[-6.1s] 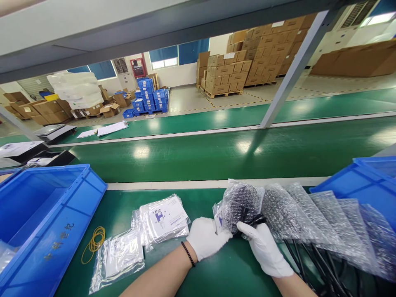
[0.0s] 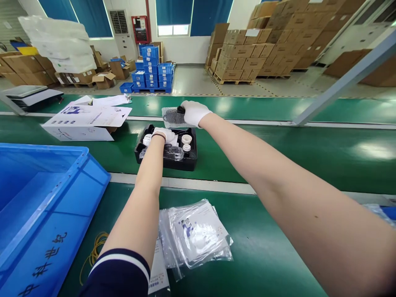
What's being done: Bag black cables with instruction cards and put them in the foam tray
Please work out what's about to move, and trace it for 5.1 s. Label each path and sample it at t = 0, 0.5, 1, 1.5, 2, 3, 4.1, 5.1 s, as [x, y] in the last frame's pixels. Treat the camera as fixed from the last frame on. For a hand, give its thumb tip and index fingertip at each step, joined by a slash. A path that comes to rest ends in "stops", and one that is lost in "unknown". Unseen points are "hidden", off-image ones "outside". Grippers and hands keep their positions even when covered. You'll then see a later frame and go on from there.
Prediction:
bubble-wrapped black cable: [175, 116] [183, 121] [203, 129] [216, 130] outside stops
instruction card in clear bag: [173, 141] [187, 142] [213, 142] stops
bubble-wrapped black cable: [375, 234] [375, 234] [375, 234] [375, 234] [375, 234] [369, 235] [296, 244] [291, 242]
instruction card in clear bag: [198, 231] [198, 231] [198, 231] [198, 231] [198, 231] [249, 231] [272, 255] [269, 254]
left hand: [175, 135]/[171, 135] [189, 131]/[185, 133] [184, 116]/[186, 113] [195, 130]/[197, 128] [205, 138]/[205, 137] [254, 240]/[252, 225] [297, 249]/[287, 239] [294, 247]/[285, 238]
right hand: [189, 119]/[182, 111] [194, 123]/[188, 115] [190, 133]/[195, 129] [207, 132]/[210, 132] [235, 125]/[232, 120] [331, 247]/[318, 233] [303, 252]/[303, 250] [304, 250]/[298, 237]

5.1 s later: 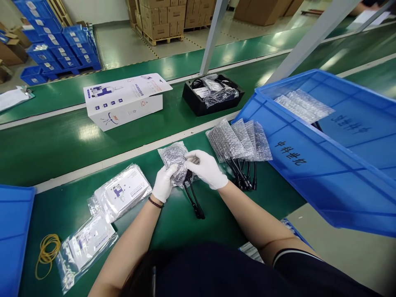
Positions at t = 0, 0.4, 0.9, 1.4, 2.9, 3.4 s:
bubble-wrapped black cable: [177, 163] [172, 160] [169, 160] [165, 161] [196, 140] [193, 142]
instruction card in clear bag: [178, 176] [180, 155] [193, 161] [187, 157] [180, 162] [178, 164]
left hand: [178, 164]/[178, 162] [166, 159]/[171, 154] [175, 162]/[180, 166] [175, 164]/[177, 160] [176, 167]/[176, 172] [178, 168]/[175, 177]
right hand: [186, 163]/[185, 157] [185, 160]/[183, 153] [177, 182]/[176, 185] [182, 185]/[182, 182] [197, 155]/[197, 142] [195, 157]/[194, 145]

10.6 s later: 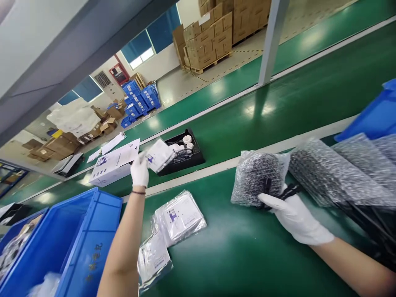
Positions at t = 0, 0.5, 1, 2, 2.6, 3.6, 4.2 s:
bubble-wrapped black cable: [260, 179] [261, 153] [204, 109] [219, 122] [267, 114] stops
instruction card in clear bag: [158, 155] [186, 139] [203, 134] [224, 130] [279, 122] stops
bubble-wrapped black cable: [319, 172] [319, 172] [319, 172] [319, 172] [319, 172] [323, 178] [230, 199]
instruction card in clear bag: [180, 216] [180, 216] [180, 216] [180, 216] [180, 215] [247, 206] [230, 216]
left hand: [148, 159]/[149, 152] [183, 137]/[180, 140] [200, 130]/[196, 134] [197, 121]/[199, 120] [157, 181]/[162, 175] [239, 204]/[246, 195] [228, 193]/[232, 190]
right hand: [258, 192]/[257, 176] [265, 167]/[263, 151] [220, 109]/[209, 103] [221, 119]/[221, 110] [196, 207]/[194, 199] [339, 171]/[369, 166] [253, 224]/[243, 181]

